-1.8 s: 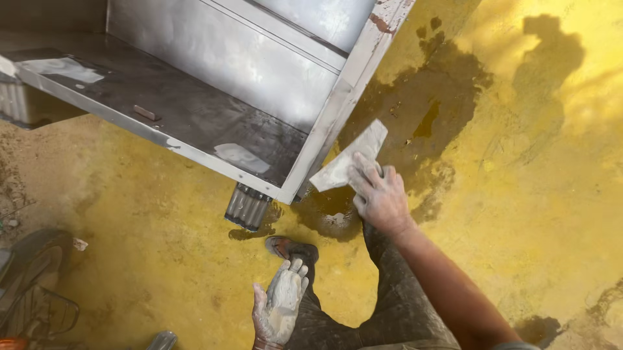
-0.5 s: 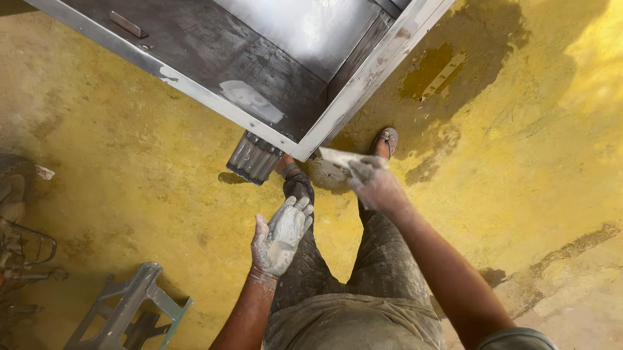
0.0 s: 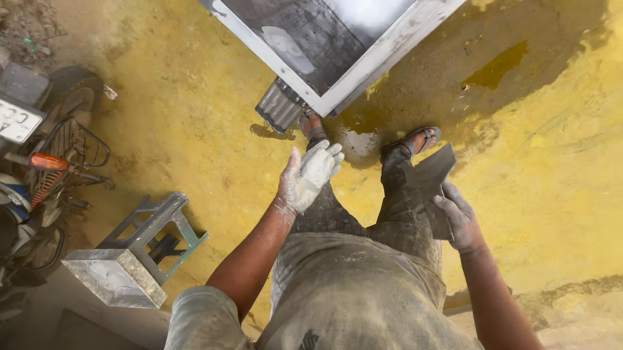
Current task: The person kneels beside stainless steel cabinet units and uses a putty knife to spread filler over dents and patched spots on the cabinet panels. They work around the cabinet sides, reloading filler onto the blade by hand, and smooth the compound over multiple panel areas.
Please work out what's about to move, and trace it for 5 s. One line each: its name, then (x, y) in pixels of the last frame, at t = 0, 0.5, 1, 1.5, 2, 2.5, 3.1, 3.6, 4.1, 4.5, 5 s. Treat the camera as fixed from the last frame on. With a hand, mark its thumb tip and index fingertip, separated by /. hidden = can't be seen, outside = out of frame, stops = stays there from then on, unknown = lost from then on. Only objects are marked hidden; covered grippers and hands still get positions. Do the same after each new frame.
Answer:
wide metal putty knife: (431, 185) outside outside hidden outside (513, 81) (448, 10) (372, 71) outside outside (413, 68)
left hand: (302, 148)/(341, 142) (586, 87)/(610, 87) unknown
right hand: (441, 199)/(434, 177) outside outside unknown

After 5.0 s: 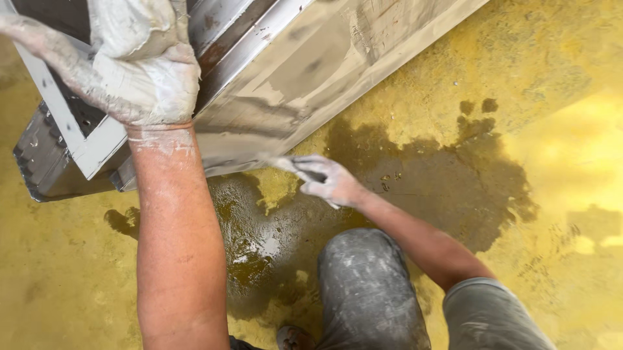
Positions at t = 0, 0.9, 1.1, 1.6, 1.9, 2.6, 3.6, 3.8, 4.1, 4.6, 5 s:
wide metal putty knife: (292, 167) (609, 67) outside outside outside (468, 17) (445, 22) (436, 48) outside (406, 89) outside
left hand: outside (309, 154)/(396, 126) (379, 157)/(440, 137) (363, 133)/(402, 90) (345, 152)/(369, 103) (379, 172)/(420, 142) (373, 189)/(397, 163) (375, 189)/(399, 165) (376, 186)/(404, 162) (380, 133)/(419, 93) outside
right hand: (297, 184)/(290, 153) outside (547, 5)/outside outside (410, 37)/outside (455, 43)/(476, 3) (414, 24)/outside (428, 62)/(453, 25) (486, 11)/outside (434, 110)/(410, 84) outside

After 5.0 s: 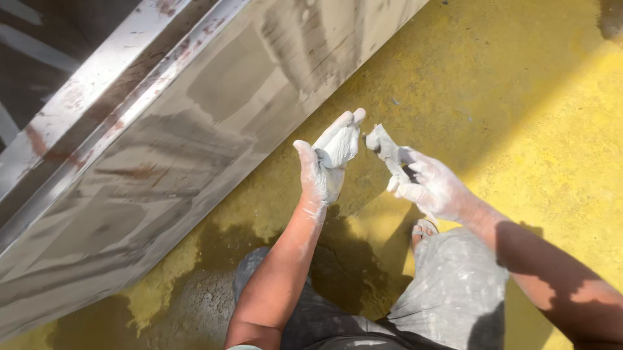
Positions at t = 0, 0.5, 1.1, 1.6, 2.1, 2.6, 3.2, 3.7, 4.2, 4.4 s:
wide metal putty knife: (386, 151) (396, 115) (391, 59) (327, 122) (380, 44) (339, 40) (371, 15) outside (463, 20) outside
left hand: (288, 149)/(340, 121) (310, 30)/(343, 31) (323, 52)/(324, 58) (340, 30)/(340, 47) (349, 26)/(347, 51) (299, 141)/(332, 137) (327, 168)/(348, 169) (312, 138)/(343, 135) (312, 61)/(339, 53) (305, 46)/(327, 38)
right hand: (396, 189)/(386, 166) (409, 146)/(400, 125) (379, 82)/(393, 55) (345, 143)/(335, 119) (375, 59)/(384, 23) (337, 73)/(344, 46) (364, 40)/outside (357, 6)/outside (468, 61)/(466, 28) (453, 20)/outside

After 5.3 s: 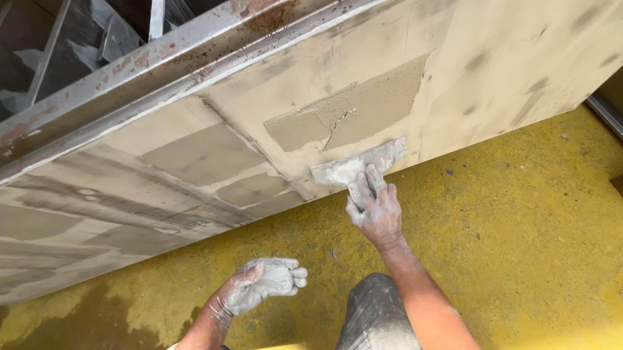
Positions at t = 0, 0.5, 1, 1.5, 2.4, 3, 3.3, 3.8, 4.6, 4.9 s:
wide metal putty knife: (358, 165) (367, 104) (325, 221) (366, 188) (330, 172) (455, 227) (459, 169) (491, 96) (389, 144) (462, 70)
left hand: (253, 266)/(286, 264) (281, 256)/(313, 265) (244, 247)/(276, 241) (236, 264)/(268, 257) (272, 251)/(293, 256) (341, 235)/(364, 247) (354, 230)/(372, 240) (337, 231)/(354, 236) (338, 233)/(362, 236) (351, 233)/(374, 234)
right hand: (351, 195)/(363, 168) (346, 137)/(373, 110) (324, 262)/(323, 229) (366, 207)/(371, 183) (312, 201)/(331, 181) (444, 266)/(456, 235) (454, 205)/(467, 177) (462, 145)/(499, 122) (386, 179)/(403, 149) (444, 129)/(470, 85)

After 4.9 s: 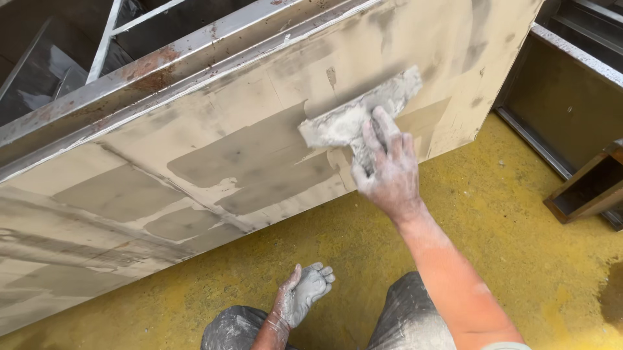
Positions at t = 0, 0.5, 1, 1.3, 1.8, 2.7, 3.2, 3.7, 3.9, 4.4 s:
wide metal putty knife: (360, 115) (413, 88) (435, 74) (272, 154) (413, 290) (421, 252) (504, 180) (466, 8) (437, 115) (430, 172)
left hand: (294, 265)/(320, 265) (284, 270)/(308, 270) (281, 265)/(305, 267) (287, 257)/(311, 261) (321, 257)/(363, 251) (323, 208)/(381, 176) (381, 219)/(375, 194) unknown
right hand: (356, 164)/(364, 128) (387, 132)/(413, 98) (416, 103)/(439, 82) (265, 182)/(284, 152) (413, 326)/(396, 311) (447, 268)/(410, 265) (491, 210)/(480, 178) (445, 80)/(454, 37) (423, 142)/(428, 121) (425, 198)/(426, 176)

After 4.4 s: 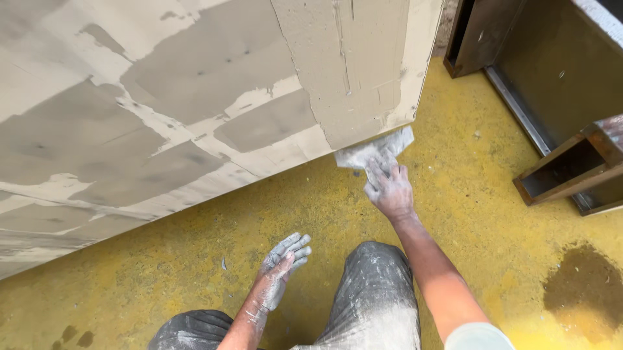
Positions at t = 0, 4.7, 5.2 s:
wide metal putty knife: (375, 152) outside outside
right hand: (368, 181)/(369, 157) outside outside

